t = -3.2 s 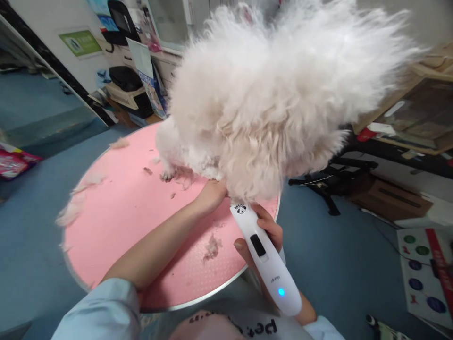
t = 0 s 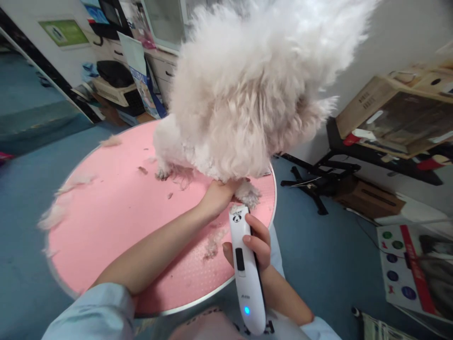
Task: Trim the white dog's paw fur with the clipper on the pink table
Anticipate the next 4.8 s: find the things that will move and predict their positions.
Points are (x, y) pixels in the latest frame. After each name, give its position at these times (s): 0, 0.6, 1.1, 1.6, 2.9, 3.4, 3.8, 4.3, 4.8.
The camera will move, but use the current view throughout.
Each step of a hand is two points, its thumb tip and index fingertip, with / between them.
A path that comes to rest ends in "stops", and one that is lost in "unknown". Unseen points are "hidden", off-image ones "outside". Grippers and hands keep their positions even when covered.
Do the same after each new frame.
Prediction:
white electric pet clipper: (246, 268) (248, 256) (239, 261) (244, 263) (284, 232) (290, 230) (279, 218) (281, 215) (281, 211)
left hand: (247, 174)/(245, 180) (248, 175)/(248, 181) (248, 173)/(249, 185) (251, 176)/(250, 184) (233, 182)/(232, 192) (232, 182)/(232, 193) (233, 184)/(230, 194) stops
right hand: (228, 243)/(243, 237) (229, 236)/(250, 227) (230, 237)/(241, 241) (232, 234)/(246, 238) (263, 228)/(265, 211) (268, 225)/(268, 209) (267, 216)/(266, 201) (276, 211)/(267, 202) (277, 204)/(267, 199)

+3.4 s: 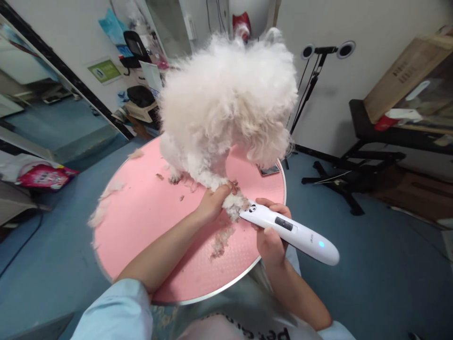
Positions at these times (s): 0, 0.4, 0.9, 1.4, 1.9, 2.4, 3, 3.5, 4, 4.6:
white electric pet clipper: (290, 231) (279, 218) (282, 215) (284, 211) (274, 207) (272, 203) (271, 200) (273, 201) (272, 202) (269, 201)
right hand: (266, 226)/(268, 209) (265, 216)/(267, 200) (276, 211)/(268, 202) (279, 203)/(270, 198) (274, 200)/(262, 199) (271, 195)/(259, 196) (270, 192)/(258, 193) (268, 194)/(258, 193) (271, 194)/(262, 191) (266, 196)/(258, 192)

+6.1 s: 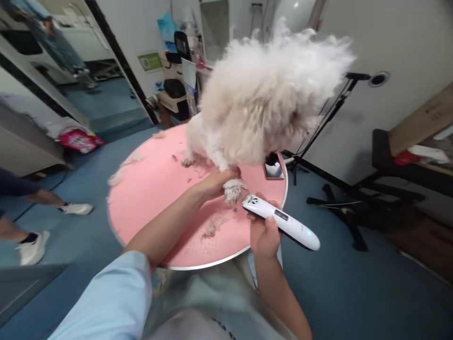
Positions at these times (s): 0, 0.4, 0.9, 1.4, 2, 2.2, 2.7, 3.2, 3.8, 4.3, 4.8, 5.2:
white electric pet clipper: (281, 221) (279, 219) (274, 242) (273, 229) (273, 201) (282, 209) (272, 228) (267, 226) (269, 221) (259, 232) (249, 244) (252, 243)
right hand: (269, 213)/(270, 202) (260, 211)/(269, 199) (250, 229)/(265, 215) (247, 222)/(259, 207) (260, 211)/(261, 192) (275, 212)/(273, 200) (259, 218)/(267, 212) (250, 215)/(262, 202) (267, 218)/(265, 203) unknown

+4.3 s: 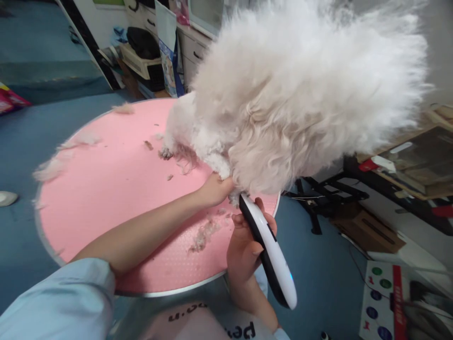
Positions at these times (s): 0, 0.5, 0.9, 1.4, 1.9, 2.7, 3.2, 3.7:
white electric pet clipper: (266, 259) (255, 276) (258, 274) (243, 264) (249, 264) (250, 262) (278, 246) (295, 259)

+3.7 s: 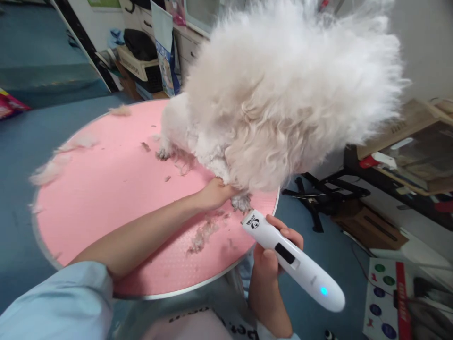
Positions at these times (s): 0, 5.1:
left hand: (249, 187)/(244, 195) (242, 184)/(239, 178)
right hand: (266, 248)/(282, 232) (265, 256)/(272, 237)

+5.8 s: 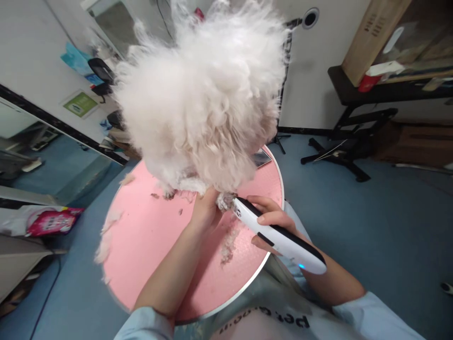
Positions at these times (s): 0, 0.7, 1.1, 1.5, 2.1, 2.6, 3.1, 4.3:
white electric pet clipper: (278, 236) (270, 204) (274, 226) (281, 210) (275, 204) (277, 213) (289, 227) (280, 244)
right hand: (250, 240)/(256, 225) (262, 226)/(255, 201) (260, 242)/(256, 218) (262, 222)/(265, 196) (274, 198)/(263, 195) (268, 213)/(263, 196) (261, 226)/(274, 202) (249, 235)/(256, 222)

